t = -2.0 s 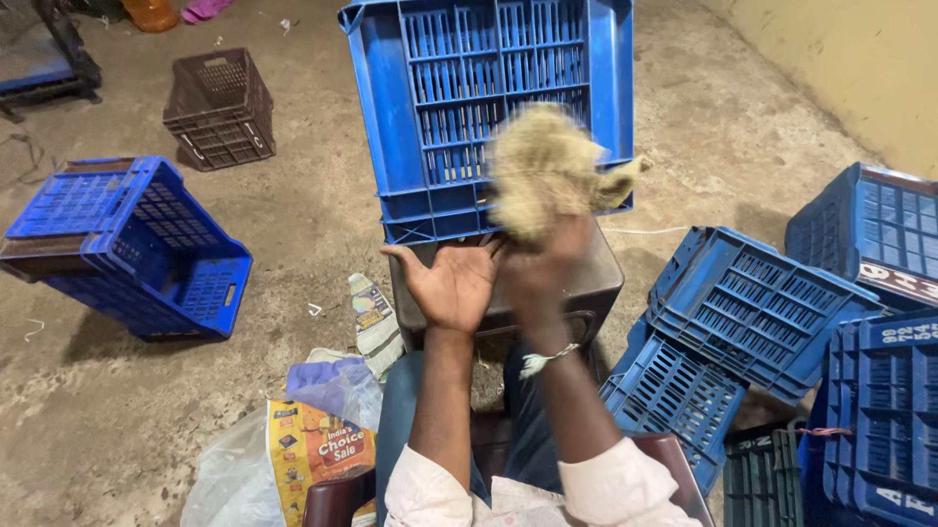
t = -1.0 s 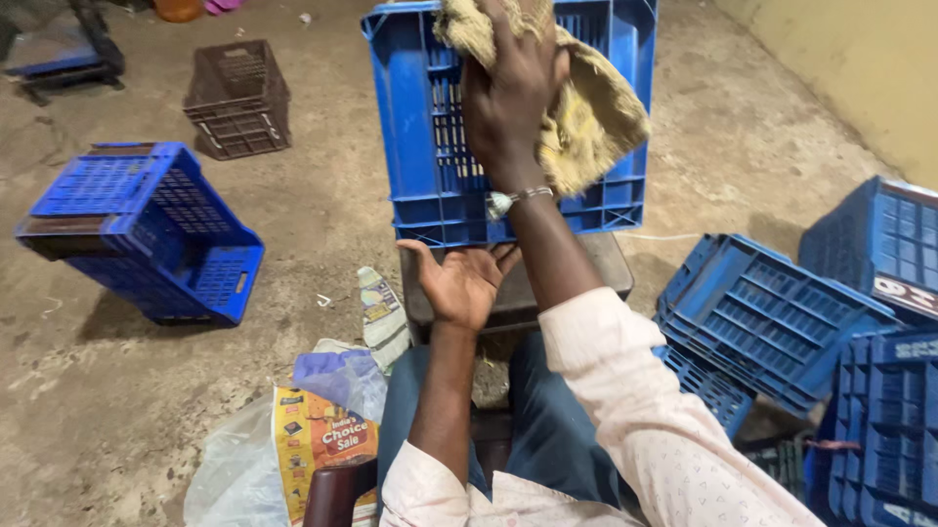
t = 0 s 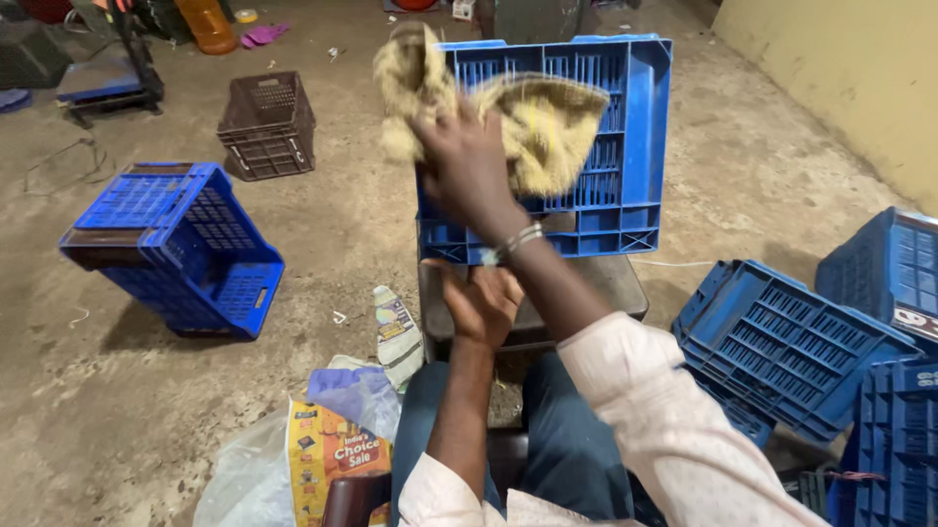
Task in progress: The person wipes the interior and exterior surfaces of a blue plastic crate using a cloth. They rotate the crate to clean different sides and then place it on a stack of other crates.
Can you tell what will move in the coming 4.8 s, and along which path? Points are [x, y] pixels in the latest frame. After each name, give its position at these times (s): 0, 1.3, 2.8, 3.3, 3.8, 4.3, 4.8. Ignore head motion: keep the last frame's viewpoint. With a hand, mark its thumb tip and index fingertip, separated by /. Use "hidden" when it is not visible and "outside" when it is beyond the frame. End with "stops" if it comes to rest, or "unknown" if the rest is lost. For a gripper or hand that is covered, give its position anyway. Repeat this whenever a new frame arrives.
blue plastic crate: [539, 143] [541, 141] [548, 143] [547, 157] [552, 160] [551, 150] [548, 166]
beige cloth: [491, 117] [667, 108] [502, 271] [646, 221] [484, 154] [504, 219] [561, 110]
left hand: [423, 255]/[490, 217] [433, 254]/[510, 211] [469, 291]/[470, 252] [434, 288]/[525, 242] [430, 294]/[502, 253] [534, 276]/[474, 238] [424, 287]/[518, 237]
right hand: [418, 157]/[404, 113] [691, 91]/[690, 43] [472, 313]/[440, 268] [620, 247]/[649, 208] [455, 126]/[430, 107] [458, 267]/[438, 226] [545, 118]/[576, 63]

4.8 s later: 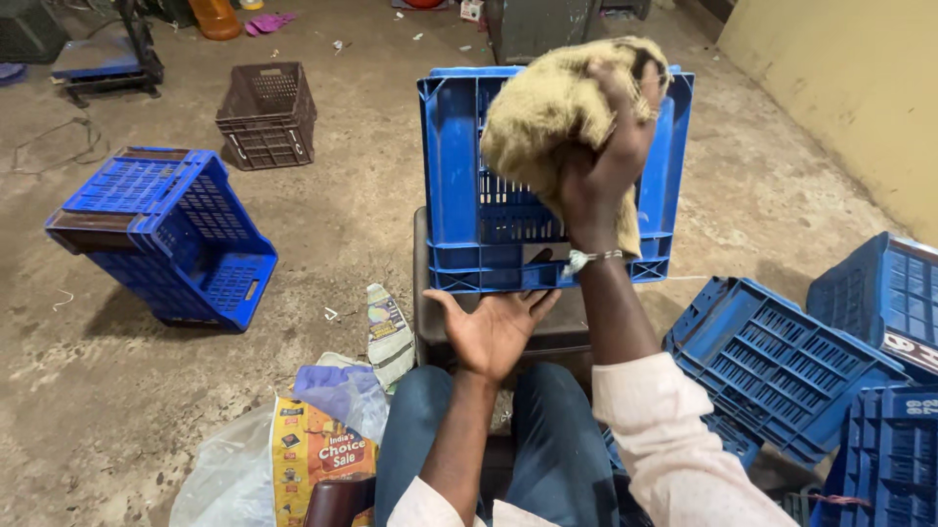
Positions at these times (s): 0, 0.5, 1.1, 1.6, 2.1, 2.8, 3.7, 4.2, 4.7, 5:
beige cloth: [569, 120] [482, 234] [604, 120] [527, 237] [532, 169] [494, 251] [555, 187] [494, 123] [676, 92] [638, 128]
left hand: [419, 292]/[517, 246] [428, 288]/[498, 256] [418, 293]/[506, 246] [414, 285]/[507, 247] [423, 288]/[499, 258] [438, 288]/[477, 254] [429, 290]/[521, 250] [431, 303]/[520, 268] [423, 293]/[508, 247] [424, 291]/[511, 245]
right hand: [552, 127]/[587, 73] [425, 283]/[429, 222] [621, 117]/[680, 80] [529, 280]/[542, 258] [525, 188]/[501, 141] [460, 294]/[480, 255] [512, 235]/[537, 187] [453, 165]/[446, 103] [664, 102]/[679, 75] [616, 178]/[630, 122]

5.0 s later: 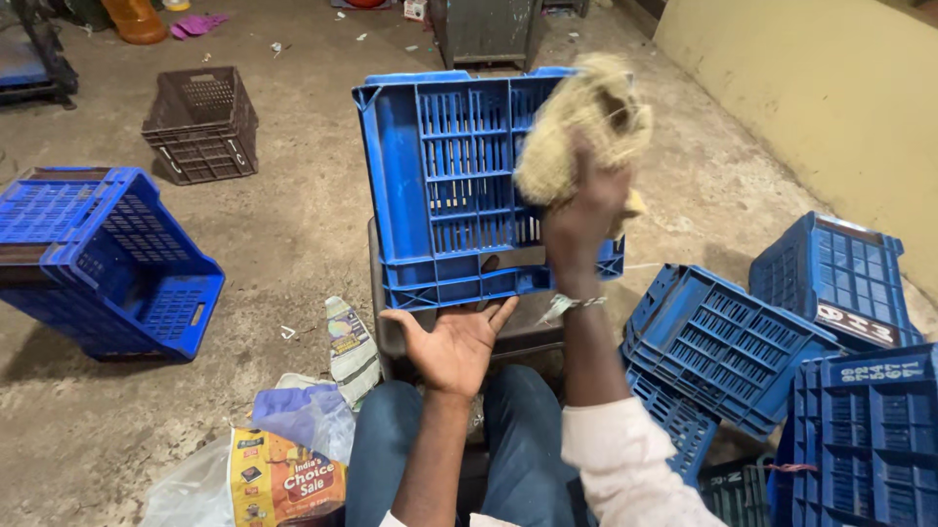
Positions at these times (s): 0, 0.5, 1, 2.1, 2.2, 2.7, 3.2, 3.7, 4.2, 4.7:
beige cloth: [583, 132] [582, 252] [479, 249] [514, 278] [574, 263] [592, 105] [587, 183] [558, 210] [591, 123] [497, 202]
left hand: [379, 312]/[466, 256] [376, 314]/[468, 265] [394, 318]/[436, 272] [380, 306]/[461, 275] [378, 301]/[482, 271] [373, 310]/[465, 258] stops
right hand: [567, 183]/[576, 126] [542, 261]/[575, 229] [424, 317]/[413, 270] [479, 322]/[481, 282] [549, 294]/[568, 254] [580, 96]/[628, 40] [568, 208]/[621, 163] [585, 268]/[604, 217] [543, 151]/[581, 100] [498, 234]/[485, 196]

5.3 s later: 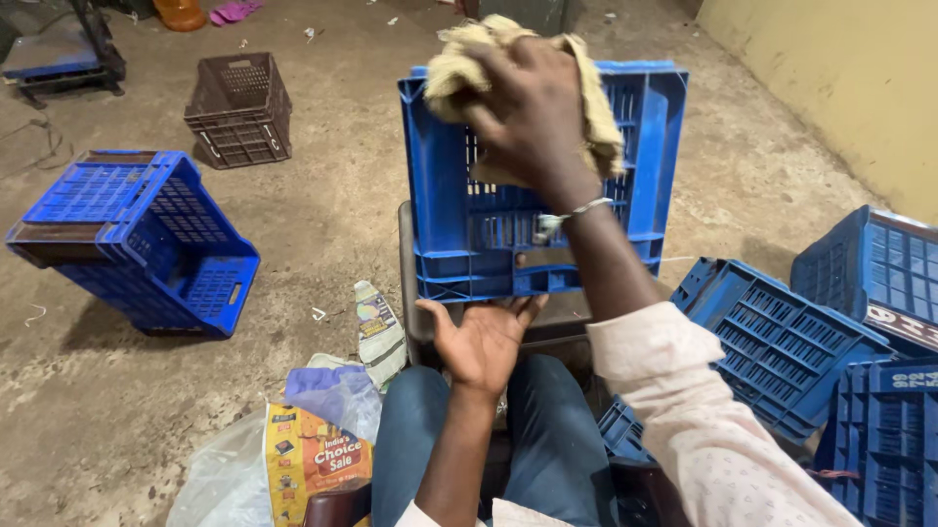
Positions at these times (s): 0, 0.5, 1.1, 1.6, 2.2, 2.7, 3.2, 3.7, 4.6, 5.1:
blue plastic crate: [542, 176] [537, 159] [533, 166] [535, 162] [529, 168] [526, 162] [532, 160] [529, 166] [537, 171] [484, 195]
beige cloth: [520, 91] [677, 121] [563, 239] [467, 267] [670, 221] [534, 252] [499, 251] [630, 264] [461, 155] [691, 316]
left hand: [412, 297]/[498, 251] [418, 286]/[494, 239] [408, 288]/[490, 249] [432, 306]/[465, 269] [402, 290]/[485, 248] [404, 286]/[479, 251] [434, 305]/[466, 267] [411, 294]/[488, 248] [420, 303]/[486, 261] [334, 286]/[404, 256]
right hand: [477, 108]/[476, 53] [685, 153]/[682, 105] [520, 283]/[552, 237] [461, 333]/[428, 287] [628, 260]/[654, 235] [540, 311]/[541, 262] [468, 320]/[456, 265] [647, 283]/[664, 260] [404, 196]/[391, 143] [733, 307]/[772, 294]

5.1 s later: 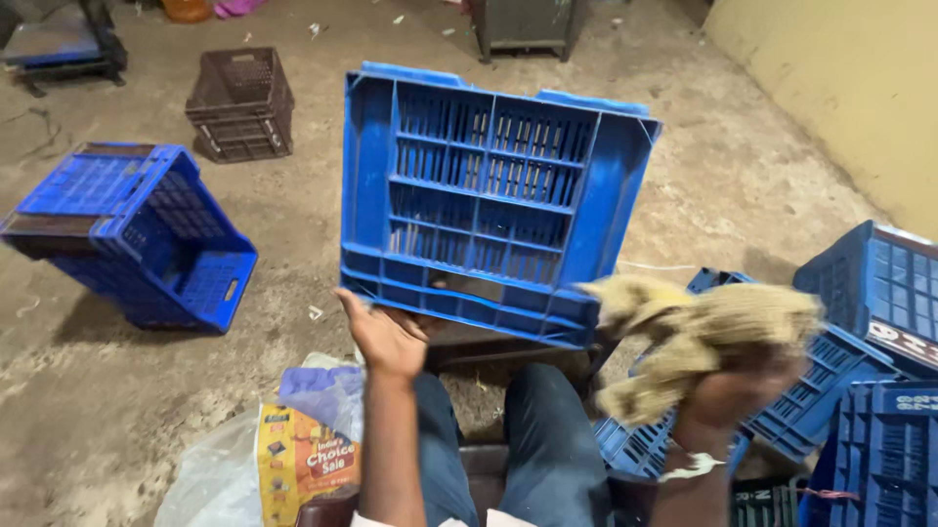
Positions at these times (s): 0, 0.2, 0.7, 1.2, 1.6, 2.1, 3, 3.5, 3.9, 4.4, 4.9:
blue plastic crate: [491, 205] [485, 225] [521, 239] [622, 322] [624, 295] [530, 226] [521, 211] [563, 198] [564, 199] [569, 196] [571, 189]
beige cloth: [701, 337] [718, 322] [684, 384] [819, 452] [761, 463] [544, 382] [585, 405] [691, 250] [510, 199] [516, 169] [527, 252]
left hand: [334, 294]/[407, 264] [310, 259]/[376, 248] [337, 192]/[373, 189] [442, 255]/[457, 249] [475, 303]/[494, 309] [471, 380]/[468, 348] [395, 304]/[415, 279] [434, 299]/[478, 262] [451, 304]/[483, 277] [447, 300]/[499, 276] [488, 301]/[506, 273]
right hand: [745, 330]/[785, 318] [779, 310]/[801, 308] [701, 350]/[706, 334] [846, 440]/[851, 430] [798, 465]/[796, 438] [568, 352]/[563, 326] [613, 367]/[608, 352] [726, 255]/[723, 223] [459, 272]/[466, 226] [459, 201]/[479, 145] [485, 300]/[490, 253]

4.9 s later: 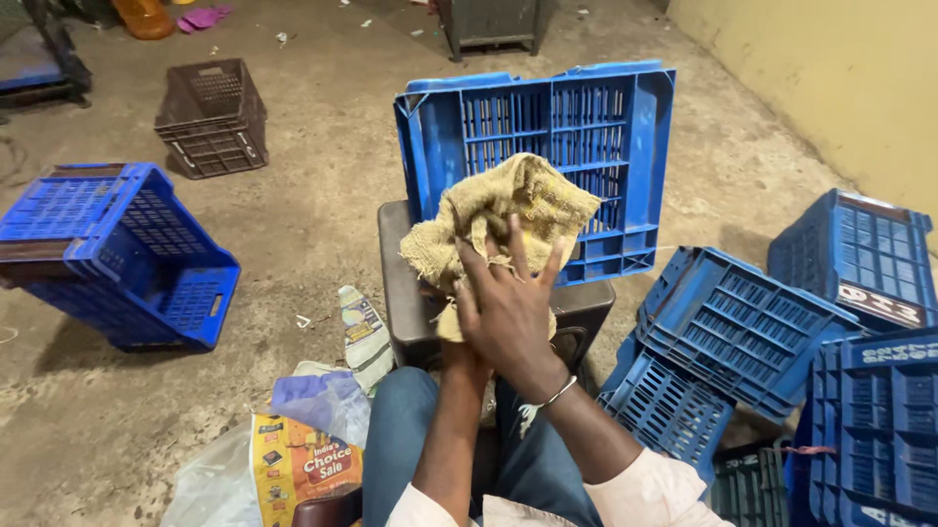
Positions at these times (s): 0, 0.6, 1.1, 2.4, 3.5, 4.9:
blue plastic crate: [538, 173] [541, 183] [536, 188] [531, 175] [534, 176] [518, 193]
beige cloth: [495, 234] [480, 196] [600, 274] [504, 285] [525, 275] [620, 216]
left hand: [465, 288]/[482, 260] [436, 297]/[463, 268] [403, 304]/[457, 261] [402, 291]/[449, 262] [414, 291]/[477, 274] [438, 289]/[432, 274]
right hand: [458, 284]/[460, 238] [401, 242]/[414, 172] [552, 295]/[592, 263] [480, 337]/[489, 296] [487, 331]/[498, 278] [588, 249]/[620, 201]

